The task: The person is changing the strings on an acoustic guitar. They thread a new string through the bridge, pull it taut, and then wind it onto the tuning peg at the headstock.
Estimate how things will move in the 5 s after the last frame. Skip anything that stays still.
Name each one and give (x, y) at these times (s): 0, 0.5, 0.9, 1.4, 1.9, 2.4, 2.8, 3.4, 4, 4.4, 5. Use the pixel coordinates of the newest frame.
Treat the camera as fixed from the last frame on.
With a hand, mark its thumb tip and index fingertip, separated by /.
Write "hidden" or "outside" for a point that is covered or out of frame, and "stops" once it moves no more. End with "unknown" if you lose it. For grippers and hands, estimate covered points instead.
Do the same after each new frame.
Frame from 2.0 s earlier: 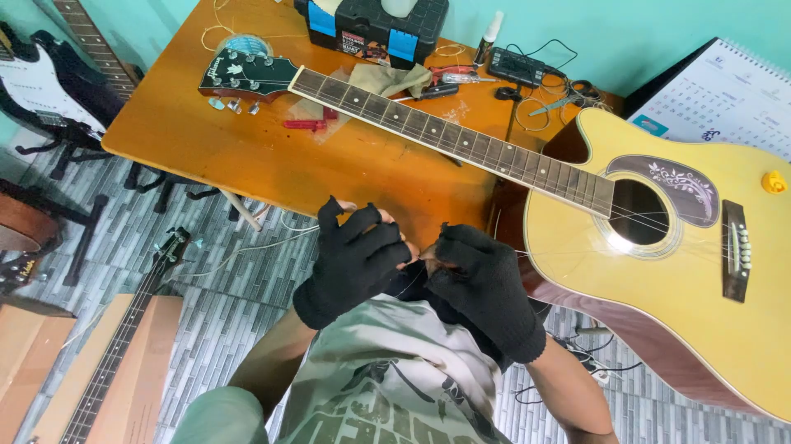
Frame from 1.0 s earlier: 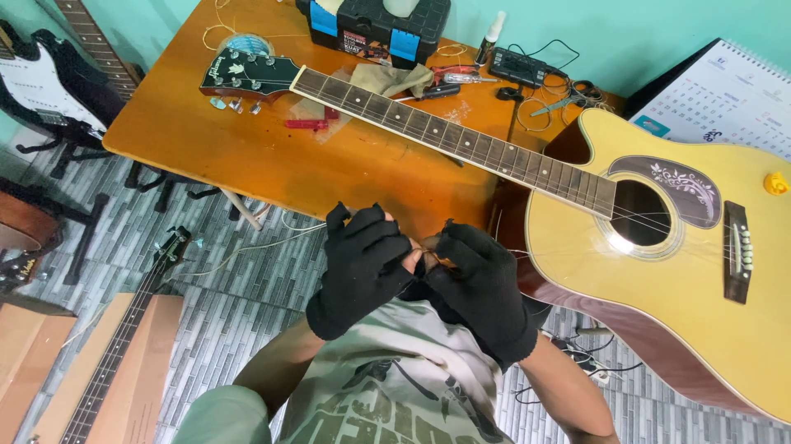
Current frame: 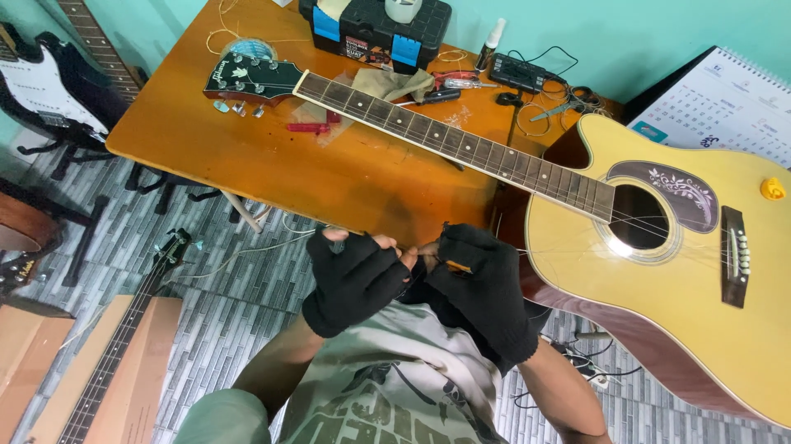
left hand: (406, 257)/(409, 258) (418, 248)/(413, 259) (415, 253)/(416, 248) (416, 253)/(417, 248) (416, 248)/(413, 243) (413, 245)/(413, 243) (413, 263)/(420, 258) (410, 244)/(401, 245) (427, 256)/(410, 239) (422, 247)/(410, 247) (390, 242)/(396, 235)
right hand: (418, 267)/(426, 236) (410, 278)/(419, 236) (434, 248)/(432, 245) (420, 265)/(437, 239) (425, 270)/(430, 254) (433, 249)/(441, 233) (425, 259)/(432, 254) (410, 265)/(423, 238) (422, 254)/(430, 239) (423, 252)/(436, 238) (413, 257)/(427, 239)

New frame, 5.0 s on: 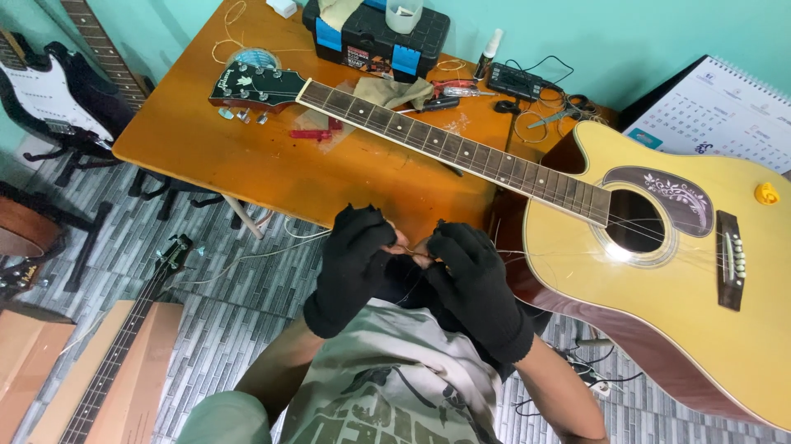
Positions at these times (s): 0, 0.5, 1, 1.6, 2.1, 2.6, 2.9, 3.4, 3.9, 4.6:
loose metal guitar strings: (417, 249) (417, 254) (426, 251) (424, 256) (426, 253) (427, 249) (426, 254) (420, 259) (431, 257) (435, 264)
left hand: (391, 244)/(397, 237) (408, 238)/(407, 243) (414, 248)/(418, 240) (424, 255)/(417, 243) (427, 254)/(425, 237) (423, 252)/(421, 245) (426, 253)/(420, 248) (421, 258)/(415, 258) (439, 272)/(428, 232) (433, 259)/(429, 252)
right hand: (413, 259)/(426, 241) (420, 263)/(427, 249) (423, 258)/(441, 248) (421, 261)/(431, 257) (420, 257)/(435, 252) (428, 257)/(448, 249) (427, 257)/(435, 254) (419, 271)/(427, 264) (434, 253)/(443, 252) (432, 265)/(441, 271)

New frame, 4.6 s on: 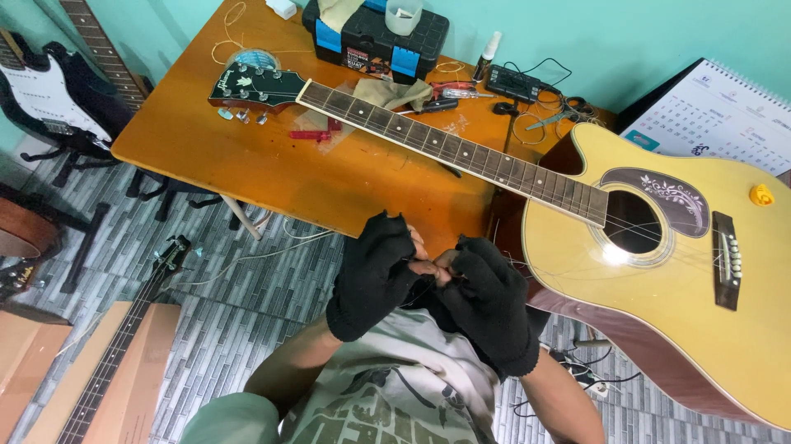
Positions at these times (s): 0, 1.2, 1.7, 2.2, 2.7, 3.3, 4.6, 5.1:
loose metal guitar strings: (435, 265) (431, 272) (434, 279) (435, 281) (429, 284) (433, 283) stops
left hand: (433, 260)/(429, 253) (427, 263)/(429, 259) (423, 276)/(429, 265) (423, 283)/(427, 269) (434, 294)/(434, 274) (423, 267)/(421, 275) (446, 295)/(430, 266) (447, 302)/(428, 279)
right hand: (432, 266)/(441, 271) (427, 292)/(435, 284) (426, 290)/(428, 278) (432, 285)/(429, 284) (438, 290)/(440, 283) (441, 301)/(442, 287) (446, 286)/(445, 278) (436, 292)/(448, 282)

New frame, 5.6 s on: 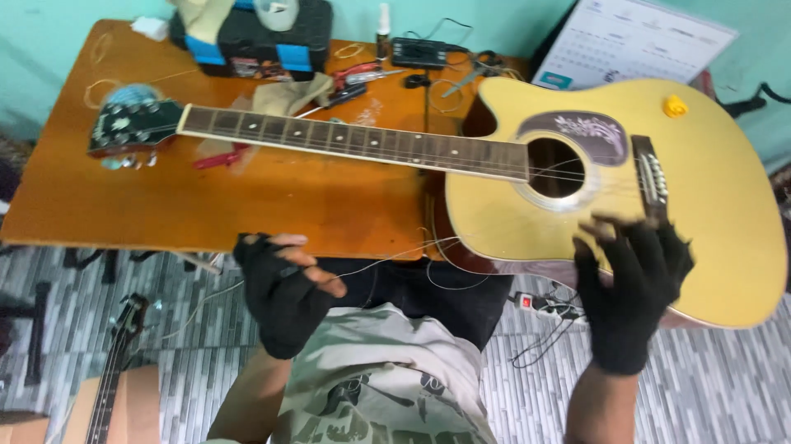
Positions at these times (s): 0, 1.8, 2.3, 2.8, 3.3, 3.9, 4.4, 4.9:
loose metal guitar strings: (402, 254) (456, 261) (475, 268) (453, 257) (449, 244) (458, 235) (463, 242) (470, 240)
left hand: (338, 272)/(321, 282) (322, 298)/(340, 292) (414, 243)/(433, 208) (476, 205)/(495, 208) (467, 210)/(482, 214) (478, 192)/(491, 201) (480, 203)/(491, 201) (477, 195)/(489, 194)
right hand: (587, 232)/(592, 235) (423, 305)/(400, 279) (408, 318)/(404, 307) (391, 358)/(385, 357) (658, 226)/(655, 221) (665, 169)/(661, 189) (628, 196)/(632, 186) (667, 184)/(665, 174)

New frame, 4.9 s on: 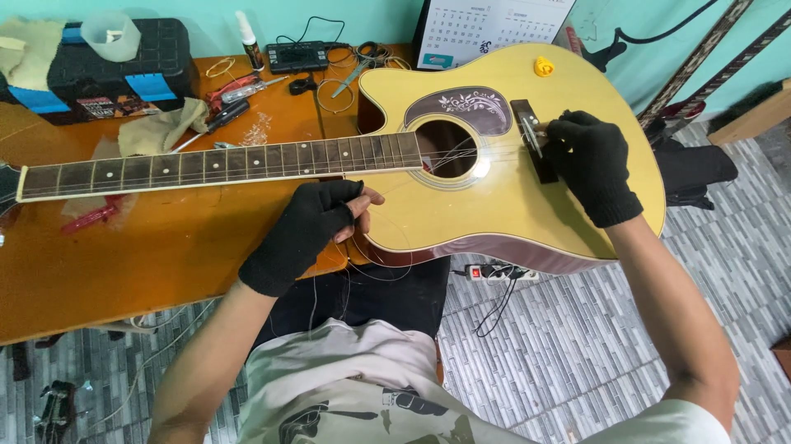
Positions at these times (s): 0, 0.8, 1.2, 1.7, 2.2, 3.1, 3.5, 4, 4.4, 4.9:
loose metal guitar strings: (374, 241) (375, 236) (394, 175) (387, 184) (391, 238) (369, 248) (360, 248) (342, 252) (326, 236) (327, 237)
left hand: (369, 195)/(383, 191) (373, 195)/(388, 191) (370, 146)/(390, 145) (372, 162)/(390, 162) (383, 220)/(395, 214) (352, 256)/(366, 261) (334, 260)/(335, 280) (278, 271)/(289, 296) (237, 264)/(279, 273) (206, 290)/(277, 210)
right hand: (547, 143)/(543, 135) (543, 131)/(546, 128) (534, 131)/(544, 136) (535, 132)/(543, 134) (498, 180)/(503, 171) (434, 234)/(414, 224) (456, 229)/(432, 216) (495, 200)/(471, 208) (473, 225)/(447, 229) (400, 265)/(394, 259)

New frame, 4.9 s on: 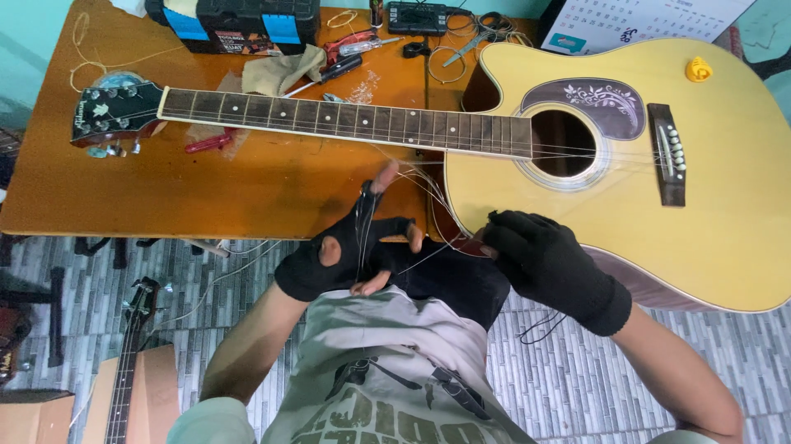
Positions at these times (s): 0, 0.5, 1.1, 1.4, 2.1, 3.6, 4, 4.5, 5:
loose metal guitar strings: (426, 203) (440, 244) (504, 253) (493, 254) (461, 233) (460, 233) (458, 231) (455, 223) (446, 220)
left hand: (315, 227)/(385, 165) (345, 184)/(358, 199) (496, 259)/(500, 251) (481, 252)/(481, 261) (441, 238)/(438, 250) (435, 235)/(435, 241) (441, 236)/(436, 241) (428, 229)/(432, 240) (414, 226)/(420, 236)
right hand: (489, 249)/(484, 240) (544, 269)/(531, 267) (544, 252)/(535, 259) (547, 240)/(542, 243) (711, 208)/(688, 192) (579, 206)/(558, 196) (546, 220)/(521, 206) (591, 179)/(577, 188) (746, 118)/(746, 138)

